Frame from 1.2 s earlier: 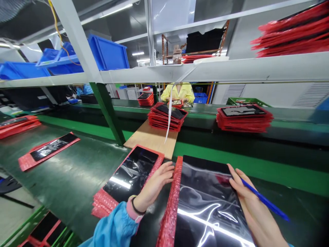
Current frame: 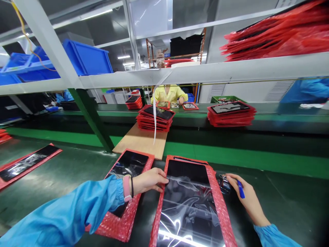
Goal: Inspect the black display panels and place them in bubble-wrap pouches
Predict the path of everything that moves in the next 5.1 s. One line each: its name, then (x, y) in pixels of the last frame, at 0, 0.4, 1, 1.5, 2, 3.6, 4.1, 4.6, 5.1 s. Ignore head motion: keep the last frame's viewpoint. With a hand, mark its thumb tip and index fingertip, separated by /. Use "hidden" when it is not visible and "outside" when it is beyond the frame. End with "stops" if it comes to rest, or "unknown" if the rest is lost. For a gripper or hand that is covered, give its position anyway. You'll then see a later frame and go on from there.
black display panel with clear film: (188, 202) (181, 200) (120, 178) (123, 176) (122, 171) stops
black display panel with clear film: hidden hidden (191, 202) (191, 202) (192, 203) (202, 157) (226, 152) (212, 160) (193, 148)
red bubble-wrap pouch: (189, 206) (179, 206) (114, 193) (117, 181) stops
blue pen: (241, 189) (277, 210) (252, 234) (239, 229) (253, 215) (265, 198) (280, 210) (274, 212) hidden
left hand: (173, 183)/(166, 178) (167, 170)/(164, 167) (113, 164)/(120, 153) (130, 156)/(130, 152) (172, 188)/(173, 175) (221, 207)/(223, 204) (179, 139)/(180, 145) (160, 137)/(163, 139) (155, 135)/(158, 135)
right hand: (227, 178)/(227, 177) (250, 180)/(244, 175) (209, 205)/(216, 220) (204, 210)/(219, 227) (225, 185)/(222, 193) (240, 178)/(220, 176) (263, 188)/(235, 165) (257, 197)/(225, 174) unknown

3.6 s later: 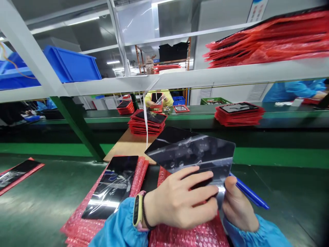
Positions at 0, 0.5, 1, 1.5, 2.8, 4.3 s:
black display panel with clear film: (193, 158) (214, 152) (203, 160) (184, 150) (179, 147) (171, 175)
blue pen: (249, 192) (262, 202) (258, 204) hidden (241, 181) (231, 201)
left hand: (212, 206)/(213, 203) (170, 143)/(171, 148) (152, 142)/(154, 143) (147, 141)/(150, 140) (135, 142)/(138, 140) (143, 142)/(142, 148)
right hand: (227, 175)/(211, 175) (247, 183)/(222, 164) (242, 191)/(215, 173) unknown

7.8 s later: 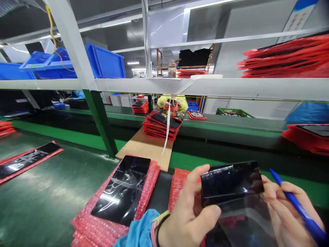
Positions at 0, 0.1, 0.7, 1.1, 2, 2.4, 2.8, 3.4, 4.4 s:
black display panel with clear film: (236, 206) (232, 208) (233, 214) (230, 213) (204, 228) (200, 227) (197, 231) (204, 230) (120, 192)
red bubble-wrap pouch: (180, 189) (180, 189) (180, 189) (180, 189) (180, 189) (180, 189) (180, 189) outside (119, 203)
blue pen: (296, 204) (292, 207) (297, 209) (292, 204) (247, 214) (242, 223) (234, 223) (271, 216) (291, 245)
left hand: (219, 216)/(207, 166) (220, 217)/(205, 161) (197, 172)/(194, 150) (200, 170)/(195, 150) (170, 207)/(169, 189) (178, 206)/(174, 198) (176, 196)/(171, 187) (193, 210)/(194, 189) (119, 170)/(120, 164)
right hand: (261, 194)/(279, 189) (256, 190)/(268, 183) (265, 191)/(276, 188) (256, 186)/(260, 177) (227, 198)/(231, 192) (223, 209)/(227, 199) (216, 210)/(218, 199) (250, 200)/(248, 191) (264, 210)/(248, 197)

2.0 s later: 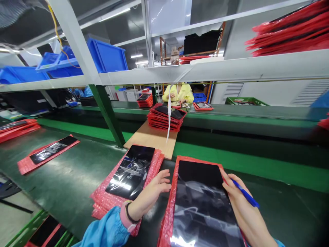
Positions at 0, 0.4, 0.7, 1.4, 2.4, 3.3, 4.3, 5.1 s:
black display panel with clear film: (202, 204) (198, 203) (195, 206) (200, 204) (128, 174) (132, 171) stops
black display panel with clear film: hidden hidden hidden hidden (201, 212) (201, 212) (207, 211) (217, 165)
red bubble-wrap pouch: (198, 207) (198, 207) (198, 207) (203, 209) (128, 182) (131, 177) stops
blue pen: (245, 193) (238, 201) (231, 201) (271, 197) (287, 221) outside outside (298, 204)
left hand: (171, 186)/(171, 173) (178, 185)/(175, 179) (176, 177)/(173, 171) (191, 187)/(193, 171) (127, 156)/(127, 151) (178, 193)/(180, 180) (200, 193)/(198, 177) (201, 148)/(194, 134)
right hand: (225, 180)/(231, 175) (221, 189)/(226, 180) (214, 190)/(217, 181) (251, 183)/(250, 176) (262, 190)/(249, 181) (215, 227)/outside (242, 223)/(239, 224) (246, 170)/(247, 165)

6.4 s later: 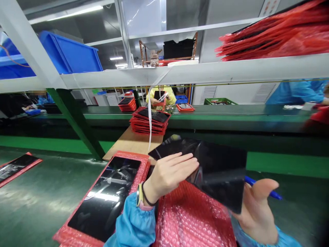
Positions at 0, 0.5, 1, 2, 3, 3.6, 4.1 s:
black display panel with clear film: (206, 168) (216, 159) (224, 160) (184, 147) (179, 165) (179, 175) (184, 187)
blue pen: (262, 187) (262, 204) (275, 214) (251, 207) (265, 223) (264, 222) (255, 220)
left hand: (184, 171)/(201, 165) (208, 216)/(215, 220) (172, 146)/(170, 150) (141, 147)/(142, 145) (138, 143)/(139, 144) (141, 144)/(142, 149) (151, 156)/(155, 160)
right hand: (267, 173)/(216, 165) (243, 195)/(215, 165) (256, 200)/(246, 202) (219, 188)/(222, 151) (218, 188)/(212, 183) (218, 186)/(228, 210) (207, 186)/(199, 178)

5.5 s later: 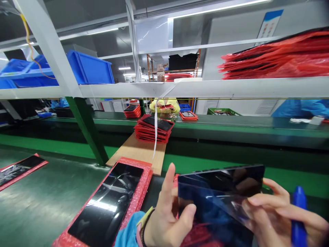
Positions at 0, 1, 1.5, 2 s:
black display panel with clear film: (221, 209) (215, 205) (212, 209) (211, 209)
blue pen: (299, 216) (266, 195) stops
left hand: (187, 210)/(171, 169) (185, 194)/(185, 157) (181, 171)/(178, 149) (180, 169)/(180, 149)
right hand: (247, 204)/(280, 217) (238, 178)/(249, 182) (249, 182)/(261, 184) (230, 177)/(238, 168)

